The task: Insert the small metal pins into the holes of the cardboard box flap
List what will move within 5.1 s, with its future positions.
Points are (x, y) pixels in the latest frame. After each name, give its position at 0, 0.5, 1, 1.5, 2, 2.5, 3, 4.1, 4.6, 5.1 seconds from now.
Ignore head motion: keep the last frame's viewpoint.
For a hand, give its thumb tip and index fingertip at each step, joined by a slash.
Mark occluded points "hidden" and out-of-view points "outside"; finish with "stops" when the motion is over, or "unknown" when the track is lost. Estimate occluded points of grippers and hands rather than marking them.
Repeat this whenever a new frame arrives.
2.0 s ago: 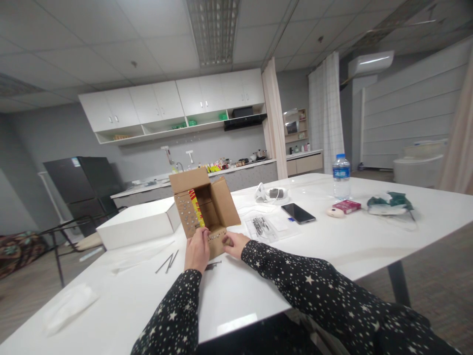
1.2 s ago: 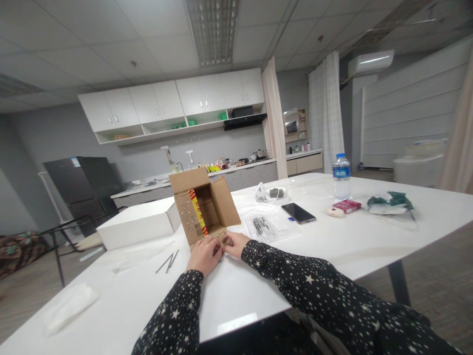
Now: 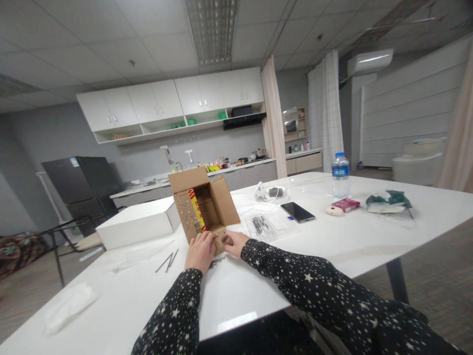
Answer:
left hand: (212, 243)/(216, 239) (212, 243)/(216, 239) (211, 241)/(216, 236) (209, 242)/(215, 236) (211, 240)/(216, 233) (211, 240)/(213, 235) (210, 238)/(209, 236) (218, 244)/(221, 242) (218, 249)/(219, 249) (218, 248)/(219, 249)

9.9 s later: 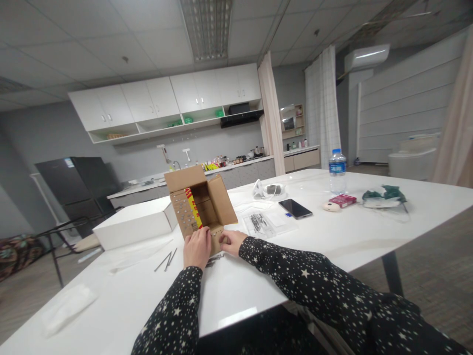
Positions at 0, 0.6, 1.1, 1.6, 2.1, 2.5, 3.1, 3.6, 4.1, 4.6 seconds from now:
left hand: (209, 233)/(209, 230) (213, 239)/(217, 233) (215, 244)/(217, 245) (215, 247)/(218, 246) (217, 248)/(218, 248) (218, 248)/(219, 248) (218, 249)/(219, 249) (215, 243)/(217, 242) (214, 242)/(218, 237) (214, 241)/(218, 238)

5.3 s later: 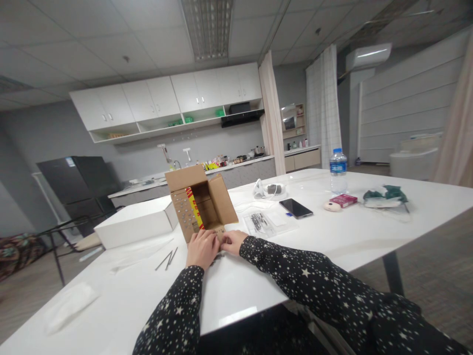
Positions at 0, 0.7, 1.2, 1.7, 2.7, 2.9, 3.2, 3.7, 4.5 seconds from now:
left hand: (217, 238)/(218, 239) (214, 239)/(219, 233) (214, 237)/(219, 230) (215, 236)/(217, 228) (213, 233)/(216, 226) (214, 234)/(216, 229) (218, 242)/(221, 239) (219, 249)/(223, 248) (219, 249)/(221, 249)

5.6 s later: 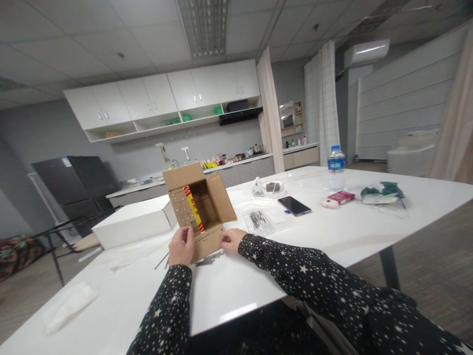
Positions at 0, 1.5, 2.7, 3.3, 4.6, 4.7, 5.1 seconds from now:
small metal pin: (186, 236) (192, 233) (200, 234) (218, 246) hidden hidden hidden
left hand: (193, 231)/(192, 230) (197, 234)/(196, 236) (203, 238)/(203, 237) (215, 251)/(217, 252) (217, 253)/(219, 252) stops

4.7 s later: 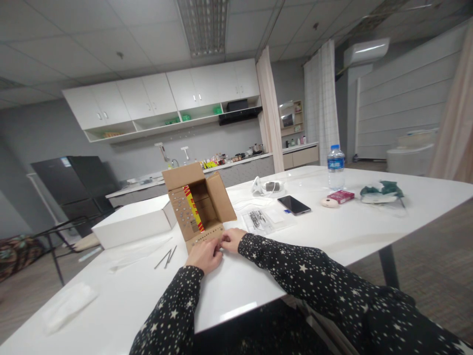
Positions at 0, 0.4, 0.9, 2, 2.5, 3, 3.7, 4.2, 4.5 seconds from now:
left hand: (217, 252)/(219, 252) (217, 252)/(220, 249) (218, 252)/(220, 249) (221, 247)/(221, 247) (222, 248)/(222, 246) (222, 247)/(220, 251) (220, 243)/(215, 250) (216, 236)/(211, 241) (212, 235)/(213, 231)

